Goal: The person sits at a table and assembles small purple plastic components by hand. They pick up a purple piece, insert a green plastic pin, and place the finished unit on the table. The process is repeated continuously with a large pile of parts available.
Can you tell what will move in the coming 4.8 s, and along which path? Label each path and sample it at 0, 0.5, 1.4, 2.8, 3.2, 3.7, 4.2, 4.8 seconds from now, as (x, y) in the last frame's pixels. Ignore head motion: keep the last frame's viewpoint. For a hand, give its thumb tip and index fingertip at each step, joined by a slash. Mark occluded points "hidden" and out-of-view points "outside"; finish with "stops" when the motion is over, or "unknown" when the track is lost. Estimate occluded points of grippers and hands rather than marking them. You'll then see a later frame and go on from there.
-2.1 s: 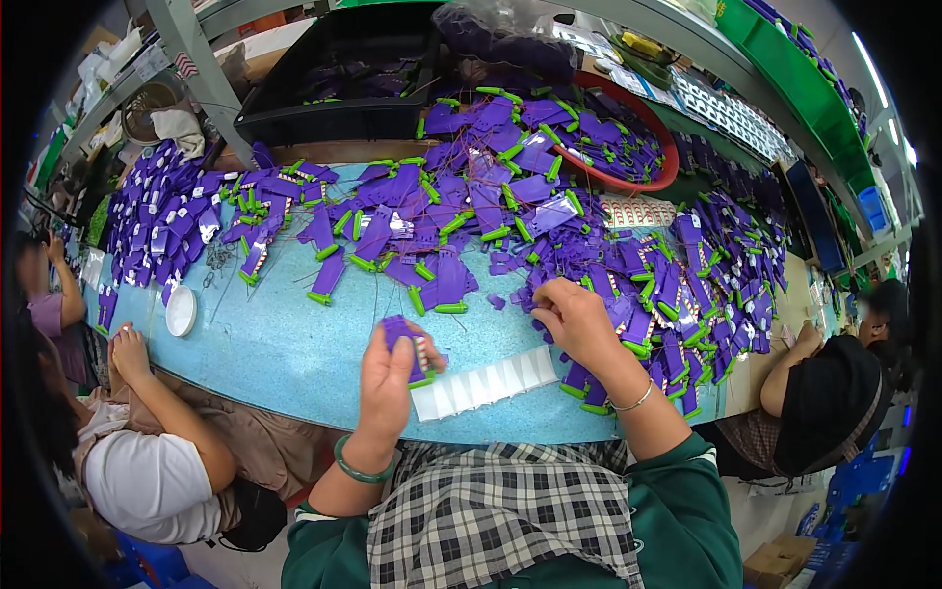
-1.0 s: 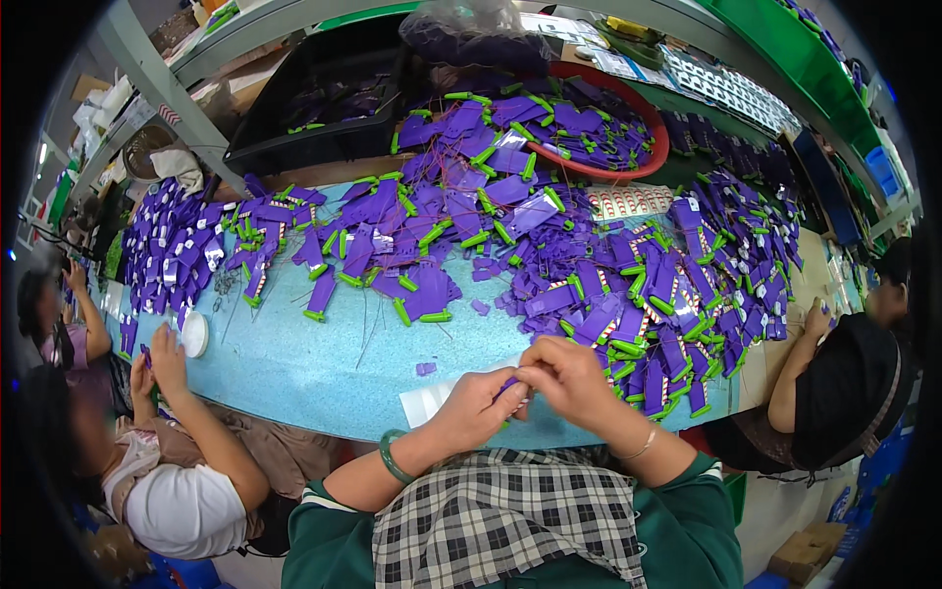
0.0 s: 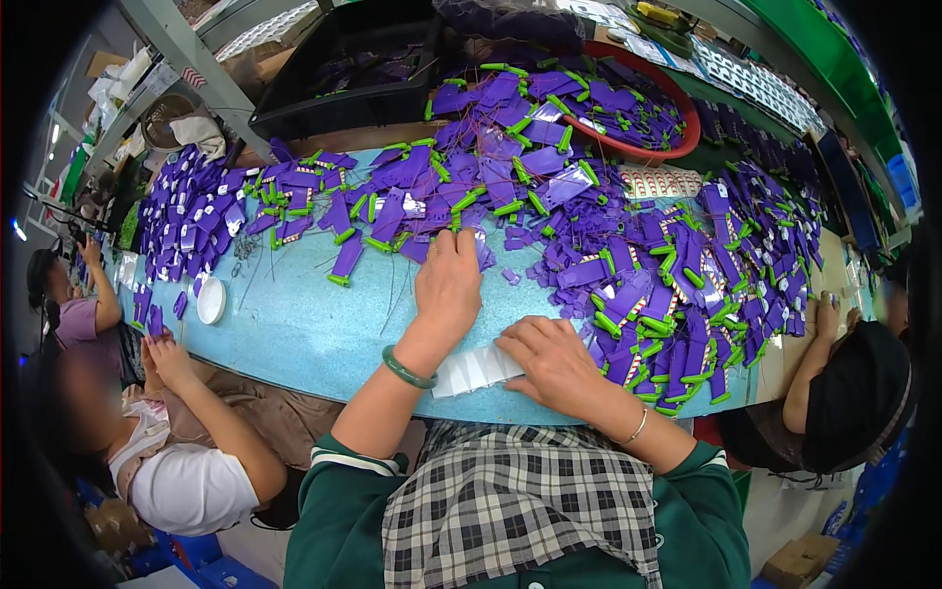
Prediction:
strip of red-striped stickers: (483, 368) (500, 387) (536, 361) stops
purple toy wing with green tip: hidden (440, 260) (438, 351) (483, 327) (484, 328) (488, 335) (504, 364) (491, 359)
left hand: (475, 277)/(467, 237) (444, 287)/(444, 258) (446, 356)/(453, 341) (486, 343)/(495, 306) (489, 353)/(495, 309) (507, 359)/(510, 328) (509, 359)/(524, 369) (492, 368)/(489, 366)
right hand: (514, 382)/(504, 347) (531, 374)/(537, 369) (484, 372)/(483, 364) (503, 346)/(511, 341) (503, 349)/(514, 344) (508, 347)/(523, 350) (492, 373)/(494, 344) (519, 338)/(505, 334)

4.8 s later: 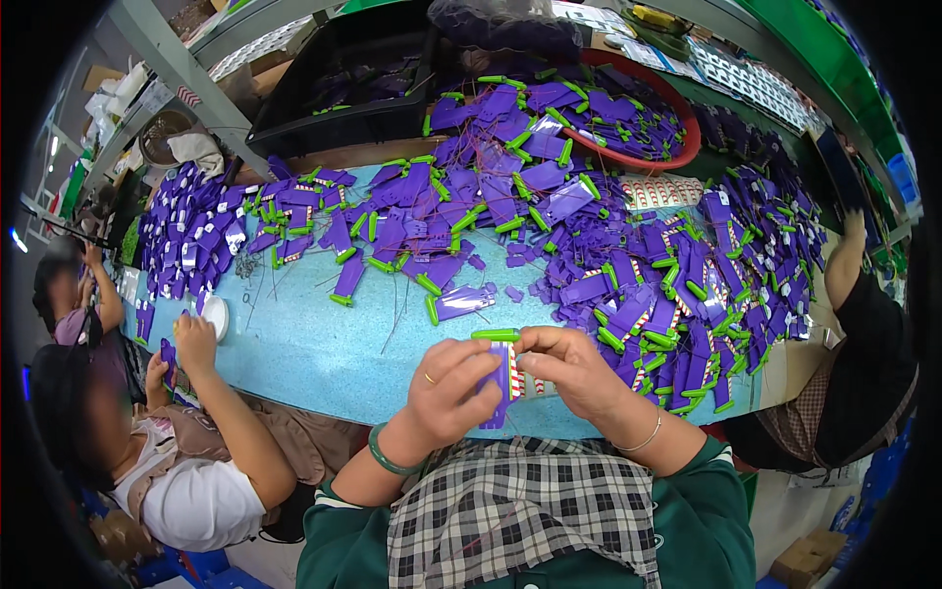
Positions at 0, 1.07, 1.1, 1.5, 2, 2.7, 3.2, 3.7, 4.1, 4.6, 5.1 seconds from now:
purple toy wing with green tip: (495, 380) (548, 366) (556, 360) (569, 330) (544, 356) (555, 351) (580, 326) (544, 359) (491, 374) (430, 356) (459, 344)
small green plastic pin: hidden hidden hidden hidden hidden hidden (511, 244) (509, 347) (512, 378) hidden hidden
left hand: (495, 388)/(492, 388) (527, 364)/(526, 360) (536, 359)/(535, 353) (514, 241)/(509, 238) (511, 234)/(506, 228) (494, 241)/(494, 230) (506, 262)/(504, 241) (515, 368)/(517, 349) (505, 382)/(506, 367) (431, 361)/(430, 360) (456, 338)/(465, 339)
right hand: (522, 358)/(508, 355) (558, 361)/(560, 350) (557, 359)/(559, 348) (568, 349)/(561, 322) (555, 368)/(545, 346) (563, 366)/(555, 344) (581, 349)/(578, 312) (566, 376)/(547, 348) (526, 401)/(504, 356) (519, 309)/(530, 304) (512, 341)/(505, 330)

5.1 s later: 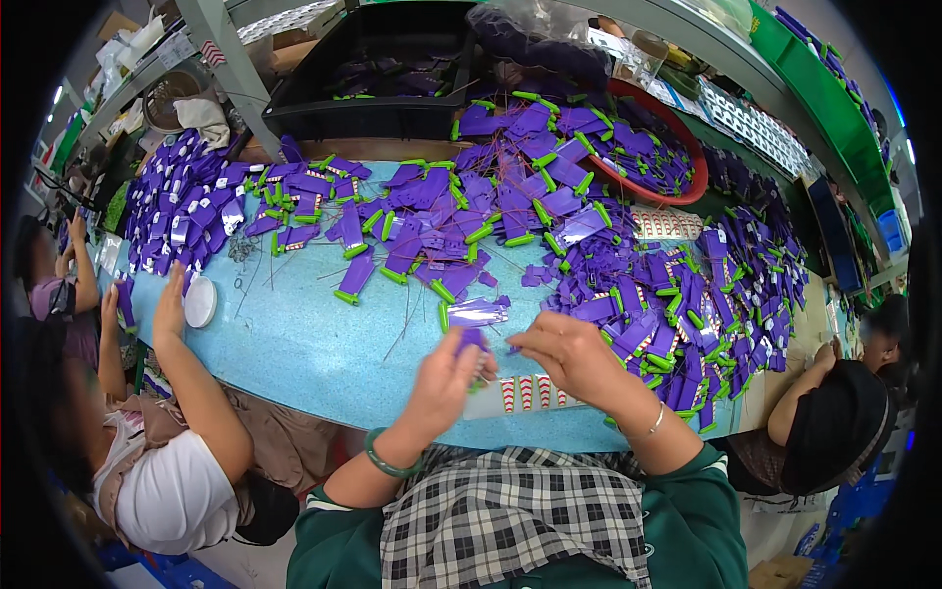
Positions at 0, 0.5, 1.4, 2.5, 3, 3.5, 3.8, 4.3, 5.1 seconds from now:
purple toy wing with green tip: (474, 353) (529, 388) (626, 370) hidden hidden hidden hidden hidden hidden
purple toy wing with green tip: (474, 314) (474, 314) (474, 314) (484, 371) (501, 362) (504, 361) (503, 360) (507, 368) (529, 388)
left hand: (472, 347)/(480, 349) (540, 397)/(530, 389) (536, 375)/(533, 354) (500, 384)/(500, 377) (506, 373)/(511, 356) (505, 383)/(513, 342) (507, 390)/(514, 346) (524, 392)/(527, 366) (522, 375)/(535, 408)
right hand: (527, 354)/(521, 343) (545, 379)/(556, 372) (642, 334)/(643, 335) (513, 386)/(517, 377) (525, 380)/(531, 372) (522, 382)/(532, 376) (522, 381)/(535, 378) (523, 382)/(535, 384) (514, 404)/(508, 366)

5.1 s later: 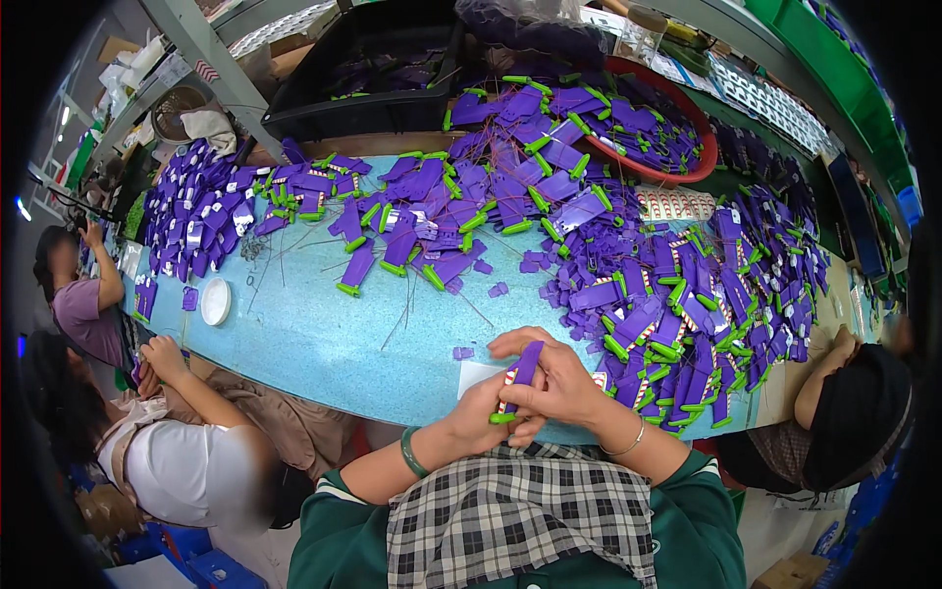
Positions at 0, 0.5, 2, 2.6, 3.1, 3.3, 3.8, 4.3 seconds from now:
purple toy wing with green tip: (520, 378) (490, 383) (499, 367) (529, 369) (640, 306) (656, 310) (590, 343) (570, 349)
left hand: (517, 364)/(529, 399) (502, 384)/(499, 369) (501, 374)/(502, 358) (528, 374)/(528, 366) (558, 302)/(555, 299) (516, 242)/(516, 228) (505, 244)/(505, 226) (494, 290)/(492, 275)
right hand: (504, 394)/(502, 355) (540, 351)/(520, 340) (554, 373)/(546, 364) (545, 397)/(537, 373) (620, 319)/(627, 303) (641, 326)/(648, 300) (586, 362)/(588, 324) (578, 369)/(571, 326)

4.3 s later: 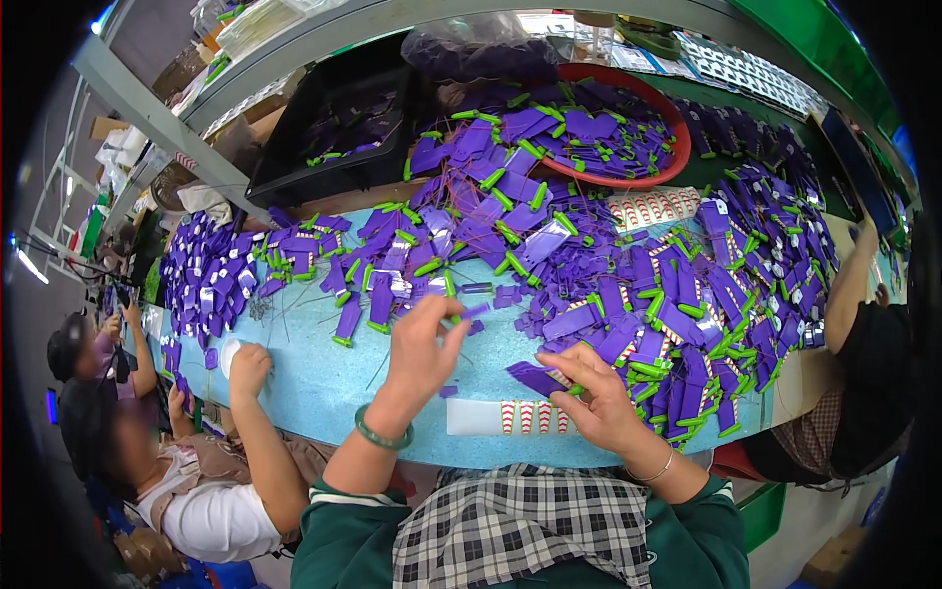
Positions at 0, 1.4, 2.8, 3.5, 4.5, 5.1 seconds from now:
purple toy wing with green tip: (542, 380) (465, 436) (496, 409) (554, 413) hidden hidden
purple toy wing with green tip: hidden hidden hidden hidden (459, 382) (478, 396)
small green plastic pin: (455, 318) (490, 449) hidden hidden hidden hidden
left hand: (467, 329)/(462, 316) (483, 444)/(480, 435) (509, 415)/(505, 406) (526, 396)/(524, 390) (452, 394)/(452, 385) (501, 410)/(504, 409)
right hand: (554, 398)/(538, 358) (513, 436)/(511, 426) (509, 404)/(508, 393) (569, 372)/(574, 366) (518, 409)/(514, 402) (512, 398)/(513, 379)

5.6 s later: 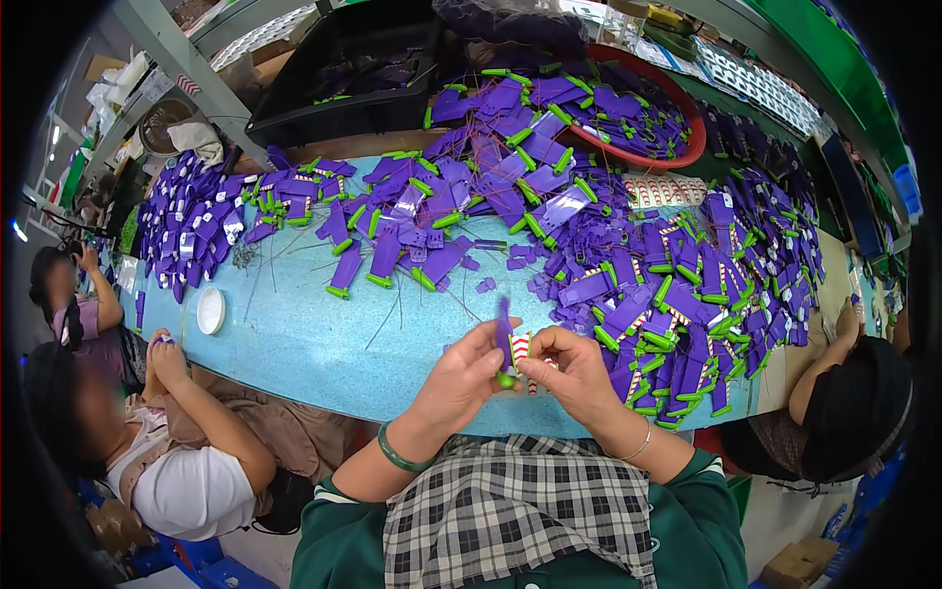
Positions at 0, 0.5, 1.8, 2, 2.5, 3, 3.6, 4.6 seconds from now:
purple toy wing with green tip: (505, 343) (499, 340) (506, 363) (524, 373) (504, 370) (522, 399) (547, 332) (543, 384)
left hand: (499, 344)/(520, 327) (502, 351)/(512, 323) (507, 363)/(527, 369) (522, 363)/(528, 400) (500, 381)/(495, 377) (502, 402)/(506, 403) (531, 340)/(524, 333) (515, 387)/(519, 370)
right hand: (520, 365)/(523, 362) (518, 360)/(525, 357) (511, 375)/(523, 341) (507, 381)/(503, 362) (527, 353)/(516, 351) (505, 364)/(512, 388) (559, 350)/(560, 341) (552, 392)/(534, 369)

